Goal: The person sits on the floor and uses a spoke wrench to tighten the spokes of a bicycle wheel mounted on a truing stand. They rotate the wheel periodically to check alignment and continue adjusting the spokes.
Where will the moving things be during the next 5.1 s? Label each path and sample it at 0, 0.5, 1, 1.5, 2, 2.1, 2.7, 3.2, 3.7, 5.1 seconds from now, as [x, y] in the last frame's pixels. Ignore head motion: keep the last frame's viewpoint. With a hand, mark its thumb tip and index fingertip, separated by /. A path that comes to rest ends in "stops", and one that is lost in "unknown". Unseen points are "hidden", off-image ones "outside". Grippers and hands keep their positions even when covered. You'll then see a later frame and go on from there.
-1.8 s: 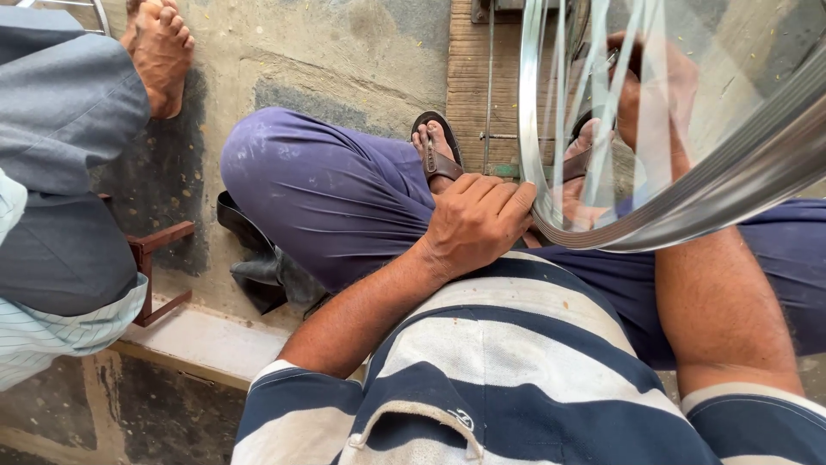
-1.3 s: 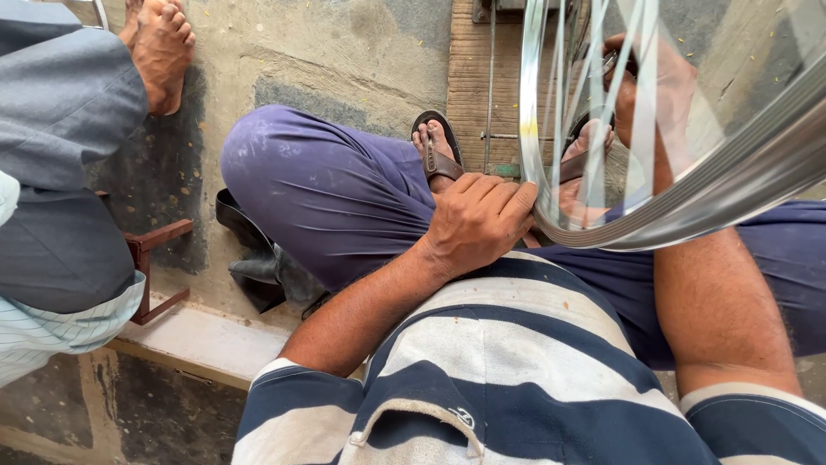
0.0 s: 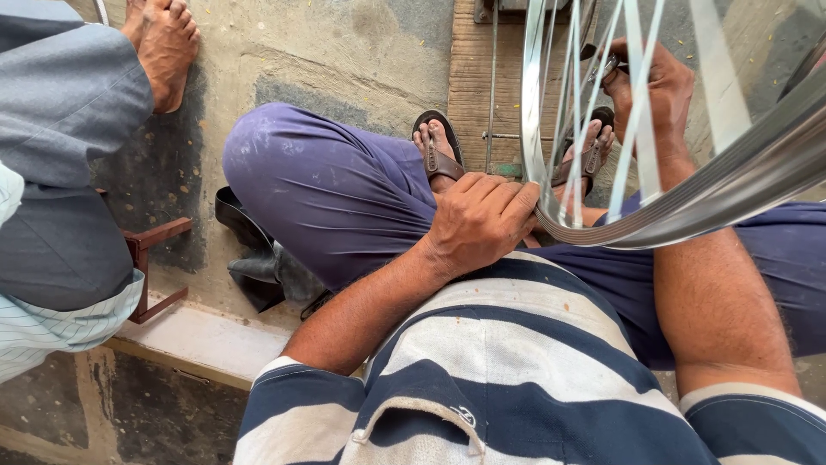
silver spoked bicycle wheel: [671, 65] [673, 62] [674, 64] [668, 74] [675, 75] [673, 74] [672, 67] outside stops
small metal spoke wrench: [607, 65] [590, 67] [549, 129] [539, 133] [528, 131] [534, 127] hidden hidden hidden hidden
left hand: [537, 213]/[533, 186] [544, 232]/[537, 203] [539, 222]/[538, 193] [529, 210]/[532, 190] [532, 212]/[534, 189] [547, 231]/[537, 193] [519, 206]/[511, 185] [492, 142]/[481, 127] [484, 133]/[477, 115] [472, 97]/[462, 87]
right hand: [616, 63]/[606, 54] [599, 78]/[588, 73] [559, 134]/[545, 118] [535, 154]/[543, 115] [533, 142]/[531, 113] [539, 132]/[543, 107] [590, 78]/[595, 75] [592, 80]/[599, 69] [570, 120]/[572, 107] [564, 109]/[556, 105]

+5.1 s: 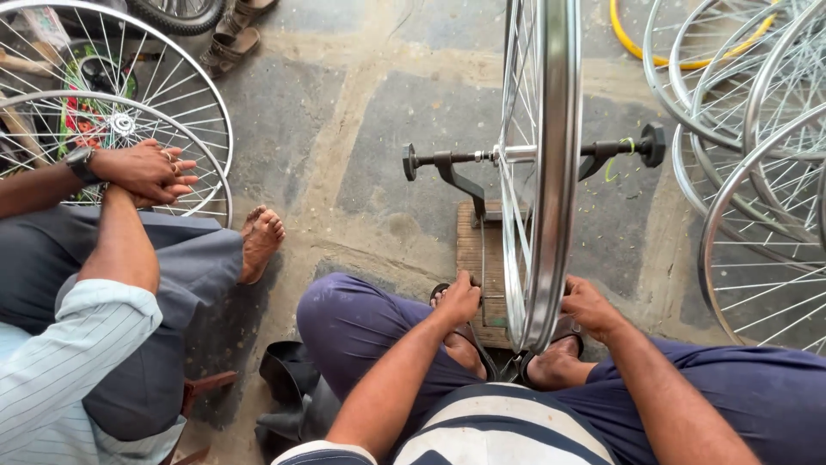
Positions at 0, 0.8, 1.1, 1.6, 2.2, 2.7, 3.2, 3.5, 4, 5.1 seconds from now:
silver spoked bicycle wheel: [539, 155] [539, 155] [539, 155] [545, 196] [571, 183] stops
left hand: [477, 286]/[471, 280] [477, 279]/[470, 274] [492, 221]/[482, 216] [503, 305]/[526, 278] [479, 298]/[479, 303] [482, 299]/[483, 304] [484, 299]/[483, 304] [483, 298]/[484, 304] [502, 245]/[492, 231] [507, 200]/[500, 165]
right hand: [549, 299]/[542, 296] [544, 289]/[537, 279] [549, 266]/[550, 249] [558, 330]/[560, 316] [514, 364]/[537, 293] [514, 358]/[533, 293] [510, 356]/[537, 297] [524, 359]/[524, 317] [528, 339]/[537, 304] [591, 200]/[597, 168]

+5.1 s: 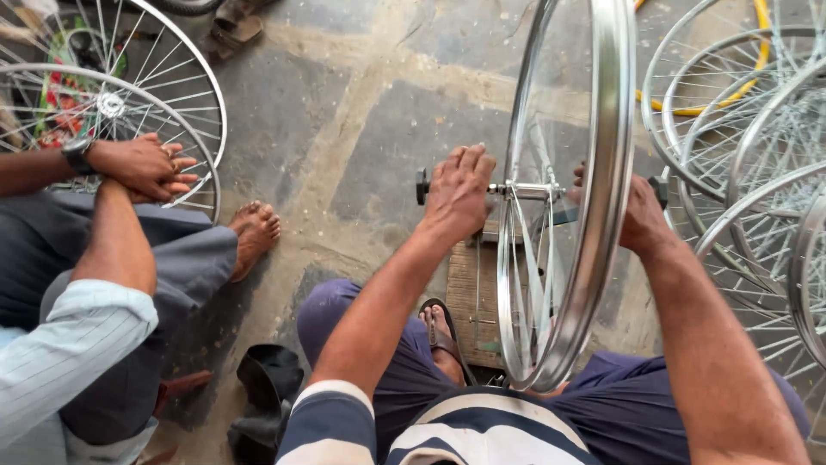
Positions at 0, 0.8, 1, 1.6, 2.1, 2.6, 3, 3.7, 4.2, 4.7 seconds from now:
left hand: [496, 204]/[492, 169] [505, 216]/[497, 177] [508, 211]/[499, 174] [509, 205]/[500, 178] [494, 191]/[494, 189] [509, 121]/[503, 98] [491, 299]/[500, 301] [597, 408]/[548, 338] [578, 370]/[568, 343] [502, 245]/[482, 206]
right hand: [574, 210]/[582, 179] [588, 193]/[587, 174] [606, 171]/[597, 166] [584, 182]/[583, 180] [572, 206]/[568, 189] [566, 200]/[567, 190] [564, 199]/[568, 187] [561, 195]/[564, 187] [606, 165]/[610, 147] [627, 174]/[639, 174]

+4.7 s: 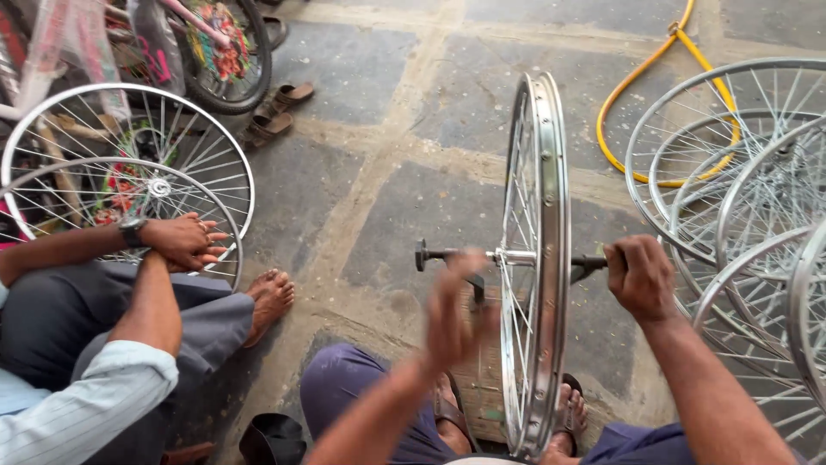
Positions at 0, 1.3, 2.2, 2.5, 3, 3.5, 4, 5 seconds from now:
silver spoked bicycle wheel: [532, 258] [532, 258] [532, 258] [532, 258] [516, 249] [520, 248] [521, 247] [754, 197]
left hand: [493, 298]/[474, 263] [470, 236]/[448, 226] [463, 233]/[443, 225] [462, 234]/[442, 223] [492, 222]/[495, 213] [493, 234]/[497, 209] [493, 216]/[492, 206] [501, 174]/[492, 145]
right hand: [608, 241]/[622, 242] [588, 266]/[611, 247] [620, 267]/[610, 253] [626, 258]/[614, 252] [630, 265]/[623, 253] [626, 253]/[617, 248] [619, 257]/[614, 239] [626, 394]/[680, 350]

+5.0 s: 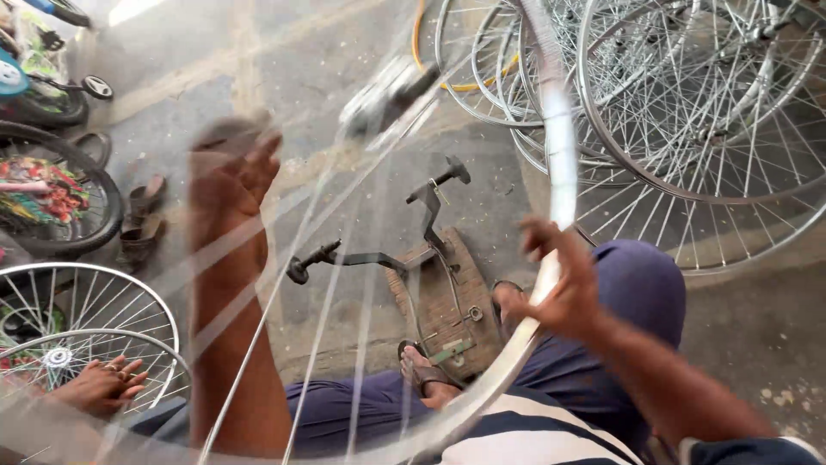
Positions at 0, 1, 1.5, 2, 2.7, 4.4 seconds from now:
silver spoked bicycle wheel: [387, 110] [601, 163] hidden hidden [569, 177] [550, 190]
silver spoked bicycle wheel: [71, 394] [71, 394] [71, 394] outside [8, 464] [117, 413]
left hand: [276, 182]/[263, 155] [345, 270]/[310, 250] [224, 295]/[217, 298] [165, 344]/[166, 353] [160, 345]/[162, 363] [164, 286]/[147, 306]
right hand: [503, 293]/[524, 227] [572, 110]/[602, 78] unknown

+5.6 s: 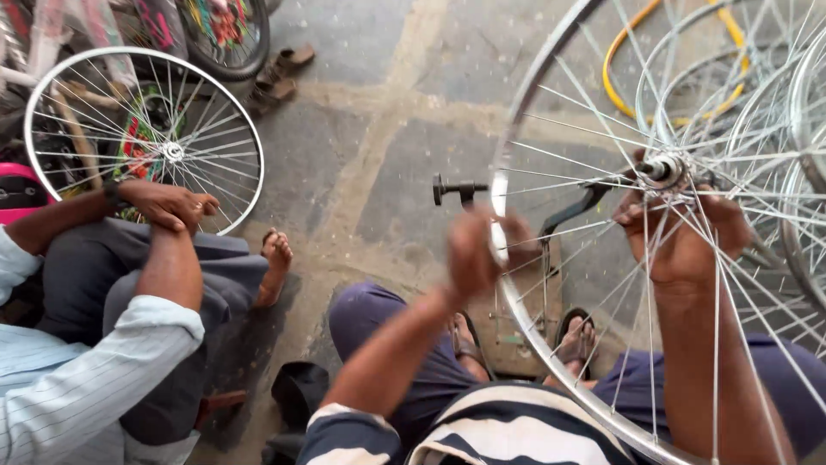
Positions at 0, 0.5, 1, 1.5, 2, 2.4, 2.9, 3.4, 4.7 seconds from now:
silver spoked bicycle wheel: [665, 174] [644, 166] [557, 193] [554, 190] [552, 185] [556, 191] [533, 198] [523, 190] [530, 190]
left hand: [527, 236]/[520, 223] [493, 195]/[483, 182] [491, 195]/[480, 188] [496, 197]/[481, 191] [499, 196]/[484, 192] [517, 184]/[504, 150] [523, 183]/[513, 167] [515, 179]/[510, 168] [516, 182]/[505, 169]
right hand: [729, 195]/[659, 168] [690, 194]/[649, 175] [541, 199]/[544, 185] [544, 198]/[547, 187] [540, 196]/[547, 183] [532, 199]/[538, 186] [530, 208]/[530, 205] [649, 192]/[642, 160] [651, 180]/[637, 176]

